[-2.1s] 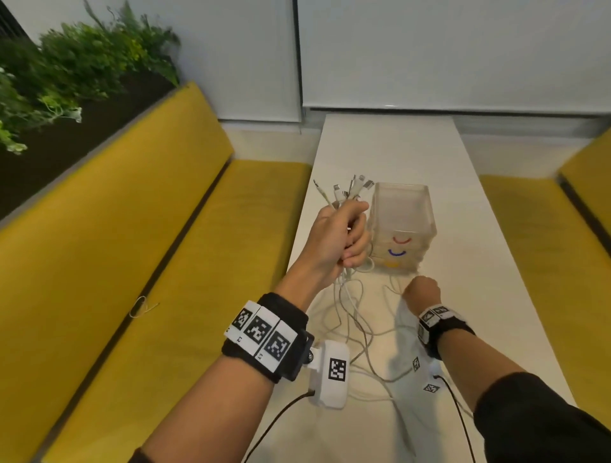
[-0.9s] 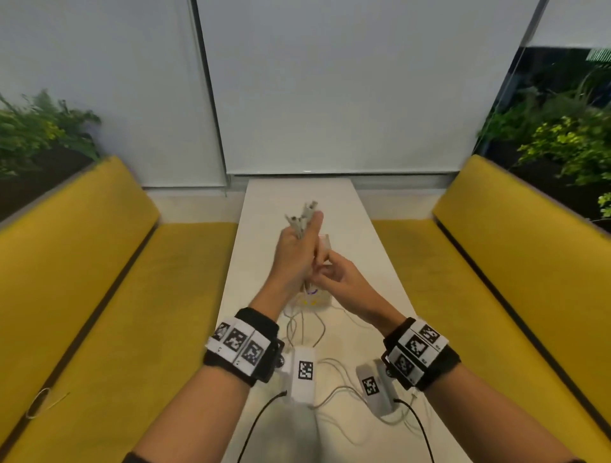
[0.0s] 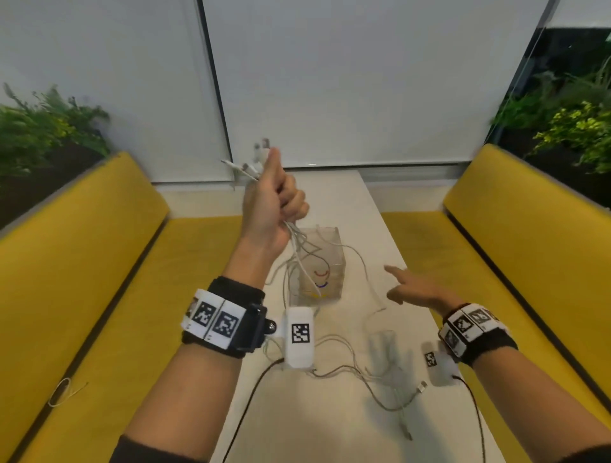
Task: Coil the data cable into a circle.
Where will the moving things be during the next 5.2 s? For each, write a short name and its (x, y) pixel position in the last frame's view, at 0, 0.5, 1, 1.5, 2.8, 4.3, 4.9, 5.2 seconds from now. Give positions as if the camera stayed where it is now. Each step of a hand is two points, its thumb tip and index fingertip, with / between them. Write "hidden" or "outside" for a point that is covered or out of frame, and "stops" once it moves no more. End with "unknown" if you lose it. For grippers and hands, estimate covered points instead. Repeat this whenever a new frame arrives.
bunch of white data cables: (292, 234) (339, 258) (380, 317) (382, 301) (328, 244) (318, 232) (339, 252) (380, 307)
left hand: (277, 153)/(276, 190) (339, 180)/(331, 217) (397, 320)/(362, 316) (352, 275)/(359, 270) (295, 146)/(311, 175) (285, 146)/(299, 176) (324, 158)/(334, 192) (392, 314)/(361, 319)
right hand: (393, 302)/(381, 274) (320, 274)/(325, 284) (359, 295)/(375, 293) (354, 254)/(356, 254) (355, 300)/(384, 294) (394, 281)/(397, 260) (318, 292)/(347, 292) (360, 300)/(368, 292)

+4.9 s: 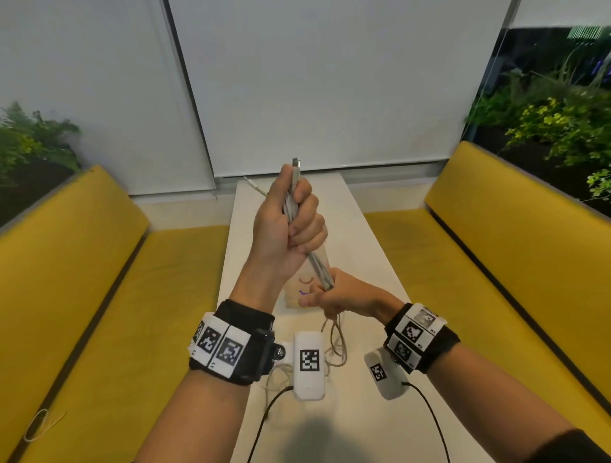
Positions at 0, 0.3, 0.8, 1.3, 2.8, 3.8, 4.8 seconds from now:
bunch of white data cables: (316, 263) (361, 317) (324, 264) (334, 251) (355, 325) (345, 328) (340, 258)
left hand: (294, 170)/(305, 205) (373, 324)/(341, 332) (331, 244)/(329, 268) (350, 202)/(343, 236) (370, 349)/(339, 353) (359, 355)/(352, 342) (353, 281)/(348, 260)
right hand: (299, 305)/(328, 303) (342, 309)/(350, 301) (326, 269)/(332, 273) (302, 299)/(314, 309) (332, 321)/(321, 321) (324, 283)/(308, 294) (349, 236)/(344, 244)

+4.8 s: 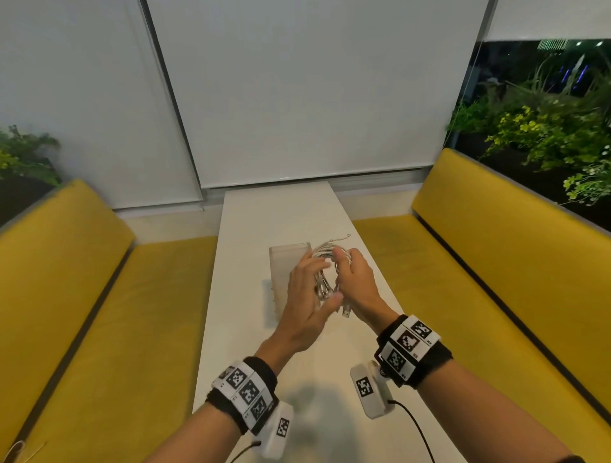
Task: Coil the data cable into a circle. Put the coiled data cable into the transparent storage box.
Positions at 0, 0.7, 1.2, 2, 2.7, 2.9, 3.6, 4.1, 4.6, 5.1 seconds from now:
bunch of white data cables: (329, 270) (338, 255) (306, 266) (263, 276) (264, 280) (272, 284) (306, 302) (305, 300) (306, 300) (313, 295)
transparent storage box drawer: (296, 291) (296, 291) (296, 291) (296, 292) (296, 296) (299, 297) (310, 303) stops
left hand: (343, 294)/(337, 273) (327, 253)/(323, 262) (287, 252)/(296, 264) (246, 263)/(251, 283) (248, 265)/(252, 285) (257, 268)/(255, 282) (292, 287)/(290, 285) (308, 313)/(296, 297) (297, 312)/(313, 297) (302, 304)/(307, 291)
right hand: (337, 247)/(333, 256) (352, 249)/(342, 256) (325, 260)/(312, 259) (294, 296)/(295, 302) (293, 300)/(293, 303) (299, 308)/(297, 310) (307, 319)/(305, 317) stops

